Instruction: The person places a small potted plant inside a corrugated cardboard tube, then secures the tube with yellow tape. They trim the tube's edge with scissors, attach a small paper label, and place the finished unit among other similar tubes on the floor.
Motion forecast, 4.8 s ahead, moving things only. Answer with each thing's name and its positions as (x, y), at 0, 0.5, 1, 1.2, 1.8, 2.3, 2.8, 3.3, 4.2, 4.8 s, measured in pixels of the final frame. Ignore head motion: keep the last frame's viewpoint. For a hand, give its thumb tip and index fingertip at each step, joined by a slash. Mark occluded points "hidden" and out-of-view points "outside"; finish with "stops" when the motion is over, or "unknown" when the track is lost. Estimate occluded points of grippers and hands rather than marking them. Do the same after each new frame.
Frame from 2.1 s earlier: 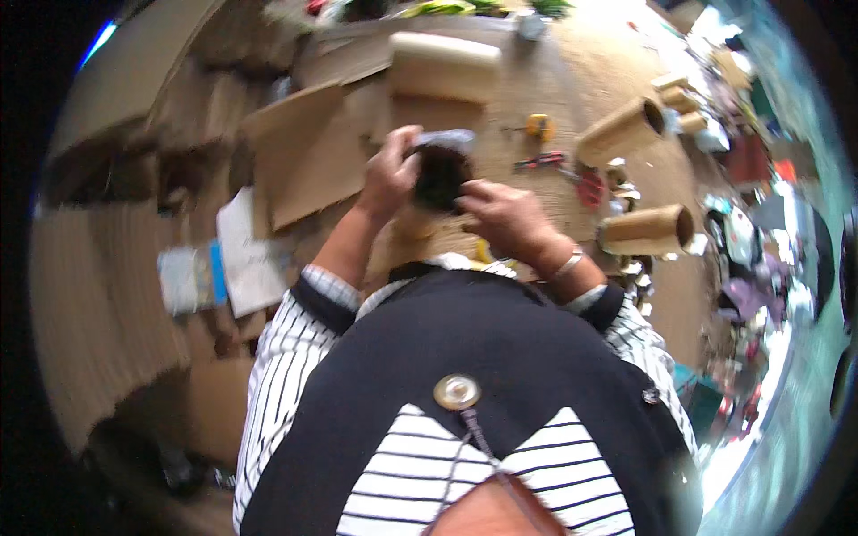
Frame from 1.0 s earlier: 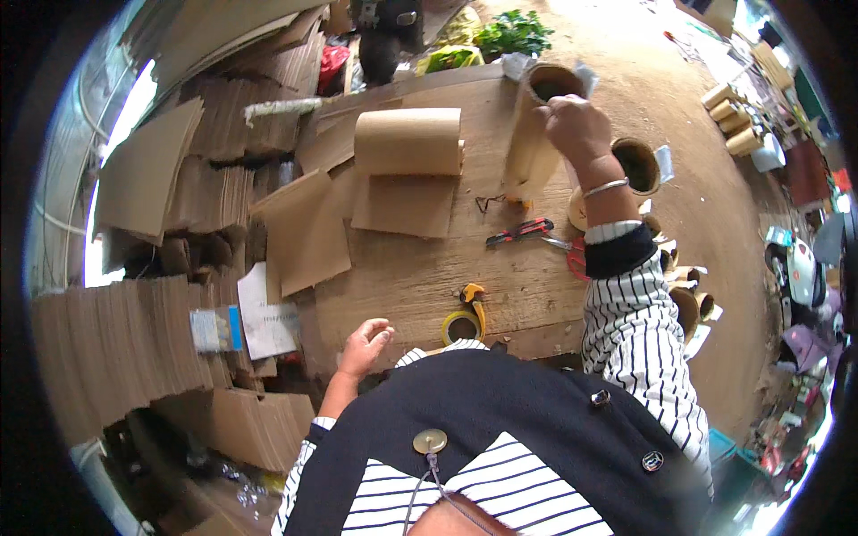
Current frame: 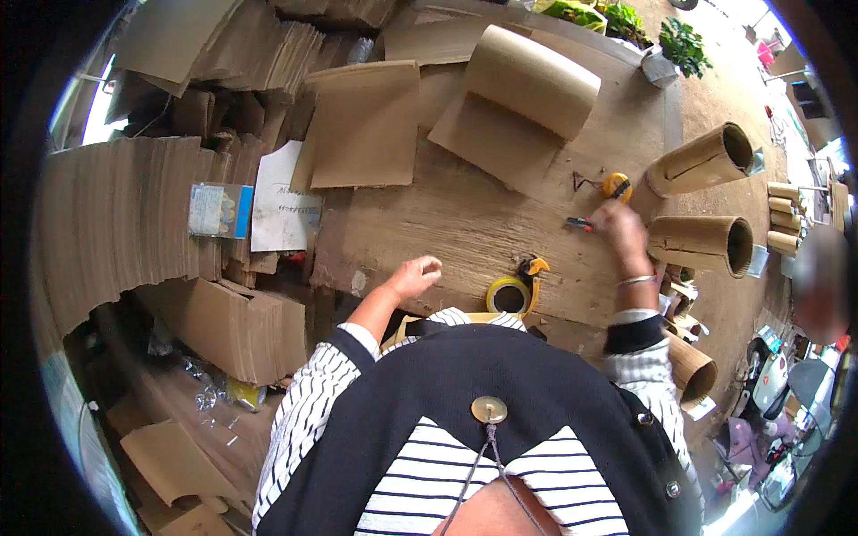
roll of corrugated cardboard: (531, 84) (531, 84) (525, 78) (508, 109) (497, 104) (484, 120) (486, 118) (489, 111) (528, 130) (528, 130)
small leafy plant in a plastic-wrapped pot: (674, 54) (674, 54) (674, 54) (674, 54) (674, 54) (672, 53) (641, 36) (580, 56) (489, 222) (478, 247)
yellow tape dispenser: (515, 288) (519, 299) (560, 316) (563, 307) stops
small white paper label: hidden hidden hidden hidden hidden (667, 85) (646, 100) (612, 123) (505, 268) (434, 207)
left hand: (438, 275)/(438, 267) (439, 160)/(439, 165) (445, 173)/(440, 169) (428, 218)/(434, 226) (492, 176)/(491, 161) (485, 197)/(481, 181) (492, 189)/(488, 174) (508, 164)/(501, 145) (445, 255)/(445, 241) (384, 200)/(384, 202)
right hand: (603, 217)/(602, 213) (526, 306)/(543, 297) (577, 319)/(590, 310) (569, 262)/(581, 250) (642, 113)/(638, 112) (684, 85)/(680, 90) (668, 67)/(665, 72) (629, 102)/(600, 97) (522, 245)/(513, 256) (525, 267)/(514, 272)

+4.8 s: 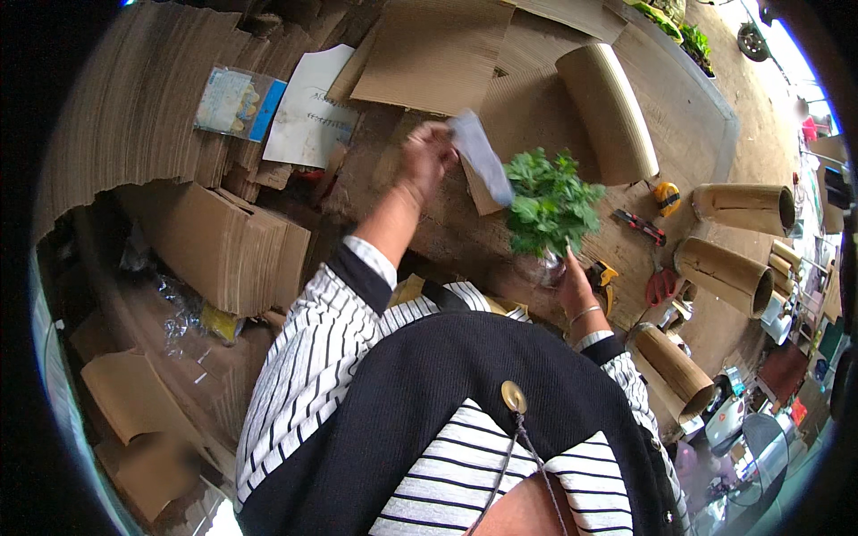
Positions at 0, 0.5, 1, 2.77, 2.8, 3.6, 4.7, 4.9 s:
roll of corrugated cardboard: (606, 114) (606, 117) (598, 113) (539, 150) (541, 152) (531, 157) (544, 172) (546, 168)
small leafy plant in a plastic-wrapped pot: (550, 214) (580, 239) (557, 252) (488, 286) (489, 286) (514, 305) (502, 283) (495, 289)
small white paper label: (480, 157) (408, 134) stops
left hand: (449, 133)/(447, 135) (475, 147)/(468, 151) (488, 241)/(489, 243) (503, 281)/(505, 270) (504, 281)/(506, 270) (522, 257)/(521, 249) (491, 294)/(495, 294) (498, 276)/(504, 275)
right hand: (565, 245)/(549, 247) (587, 288)/(569, 276) (591, 274)/(586, 264) (532, 270)/(555, 239) (533, 270)/(555, 240) (523, 282)/(551, 252) (525, 258)/(552, 237) (526, 263)/(552, 237)

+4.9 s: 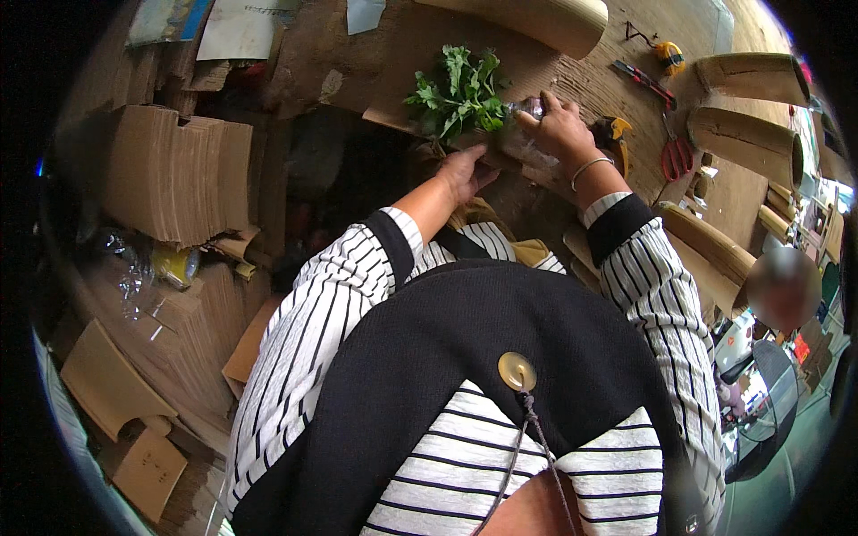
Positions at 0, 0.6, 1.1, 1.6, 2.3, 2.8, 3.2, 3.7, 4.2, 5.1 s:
roll of corrugated cardboard: (526, 19) (497, 29) (493, 29) (501, 12) (501, 12) (500, 1) (499, 3) outside outside (498, 10)
small leafy plant in a plastic-wrapped pot: (476, 105) (471, 120) (477, 118) (454, 96) (475, 125) (531, 110) (469, 44) (498, 77) (529, 73) (532, 109)
left hand: (483, 145)/(490, 146) (477, 163)/(487, 160) (486, 155)/(495, 155) (525, 136)/(527, 131) (489, 98)/(460, 96) (517, 109)/(539, 93) (516, 100)/(533, 81) (514, 57)/(475, 59) (521, 43)/(522, 36) (495, 127)/(519, 76)
right hand: (516, 115)/(544, 91) (514, 135)/(533, 113) (509, 170)/(532, 111) (501, 177)/(525, 136) (517, 172)/(529, 115) (525, 127)/(529, 96) (533, 119)/(543, 70) (541, 108)/(552, 63) (556, 93)/(547, 55) (518, 136)/(556, 104)

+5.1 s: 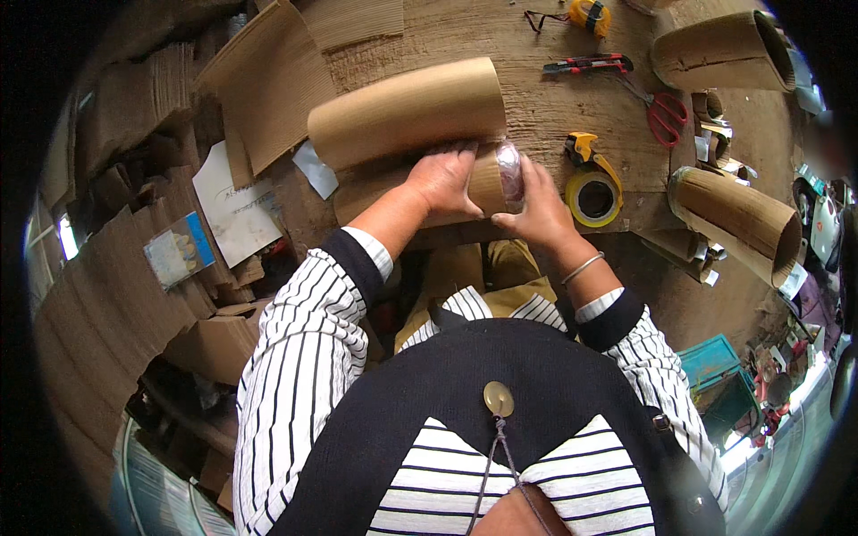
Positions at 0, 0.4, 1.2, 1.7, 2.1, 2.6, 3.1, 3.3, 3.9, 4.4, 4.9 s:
roll of corrugated cardboard: (408, 113) (409, 112) (412, 92) (409, 80) (400, 76) (406, 87) (406, 96) (402, 90) (402, 87) (407, 84) (406, 80)
small leafy plant in a plastic-wrapped pot: (499, 177) (498, 180) (480, 179) (467, 169) (483, 143) (482, 154) (490, 167) (494, 170) (499, 171) (476, 171) (467, 163)
left hand: (478, 214)/(471, 150) (486, 218)/(479, 156) (471, 177)/(470, 144) (447, 166)/(426, 153) (459, 185)/(458, 121) (460, 202)/(456, 131) (460, 199)/(465, 136) (463, 202)/(470, 139) (469, 204)/(480, 137) (470, 199)/(477, 138) (464, 185)/(490, 133)
right hand: (500, 212)/(516, 157) (502, 208)/(485, 171) (504, 201)/(495, 133) (507, 189)/(494, 128) (490, 164)/(512, 117) (495, 186)/(485, 153) (505, 119)/(501, 112) (501, 107)/(495, 105) (500, 104)/(494, 102) (493, 172)/(493, 133) (491, 166)/(481, 131)

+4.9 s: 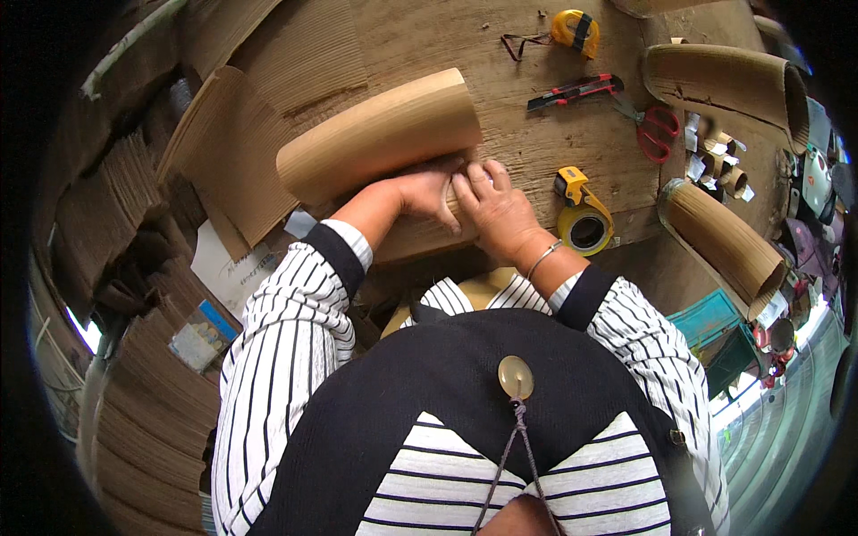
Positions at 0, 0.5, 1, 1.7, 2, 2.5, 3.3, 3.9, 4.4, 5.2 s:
roll of corrugated cardboard: (379, 137) (376, 119) (375, 105) (360, 76) (394, 144) (400, 148) (436, 126) (446, 79) (421, 80) (398, 100)
small leafy plant in a plastic-wrapped pot: (453, 208) (453, 186) (448, 167) (457, 119) (484, 194) (472, 207) (440, 188) (461, 181) (525, 196) (506, 208)
left hand: (454, 229)/(472, 169) (454, 215)/(441, 155) (440, 198)/(442, 151) (434, 160)/(428, 106) (459, 229)/(452, 175) (466, 235)/(464, 189) (511, 219)/(513, 187) (518, 206)/(520, 184) (505, 235)/(505, 191) (488, 238)/(485, 194)
right hand: (477, 208)/(462, 177) (476, 203)/(463, 156) (474, 170)/(451, 139) (459, 149)/(475, 98) (486, 233)/(512, 172) (495, 235)/(473, 179) (520, 228)/(502, 159) (507, 94)/(517, 84) (485, 71)/(494, 64) (444, 73)/(465, 71)

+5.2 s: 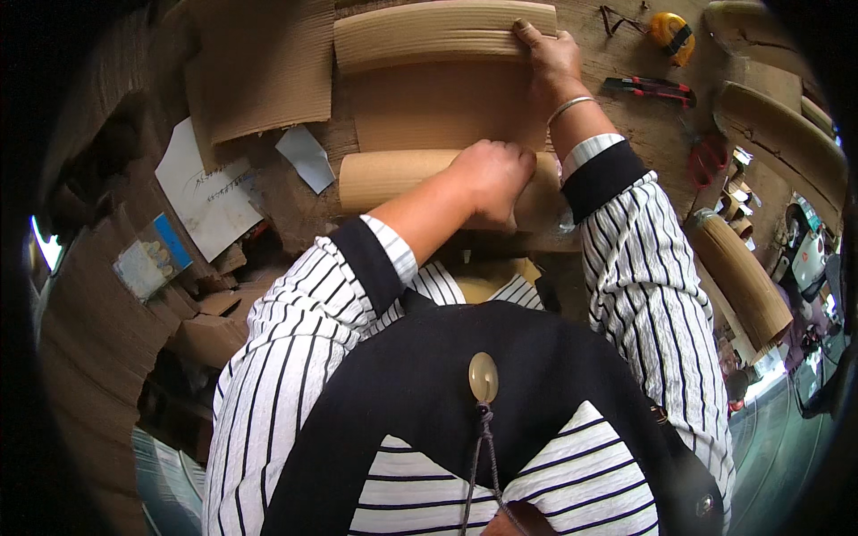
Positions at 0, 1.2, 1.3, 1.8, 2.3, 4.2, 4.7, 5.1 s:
roll of corrugated cardboard: (445, 35) (429, 38) (432, 39) (429, 59) (421, 67) (419, 63) (419, 63) (410, 70)
small leafy plant in a plastic-wrapped pot: (539, 192) (481, 166) (489, 158) (490, 166) (501, 155) (535, 171) (530, 158) (533, 159)
left hand: (510, 219)/(520, 169) (429, 197)/(433, 121) (449, 190)/(458, 113) (445, 187)/(453, 126) (482, 179)/(490, 107) (502, 173)/(508, 136) (490, 176)/(494, 134) (493, 184)/(496, 133)
right hand: (513, 23)/(532, 30) (525, 198)/(518, 128) (525, 187)/(517, 124) (537, 183)/(518, 121) (517, 174)/(509, 116) (487, 116)/(456, 106) (628, 136)/(583, 119) (501, 63)/(487, 21)

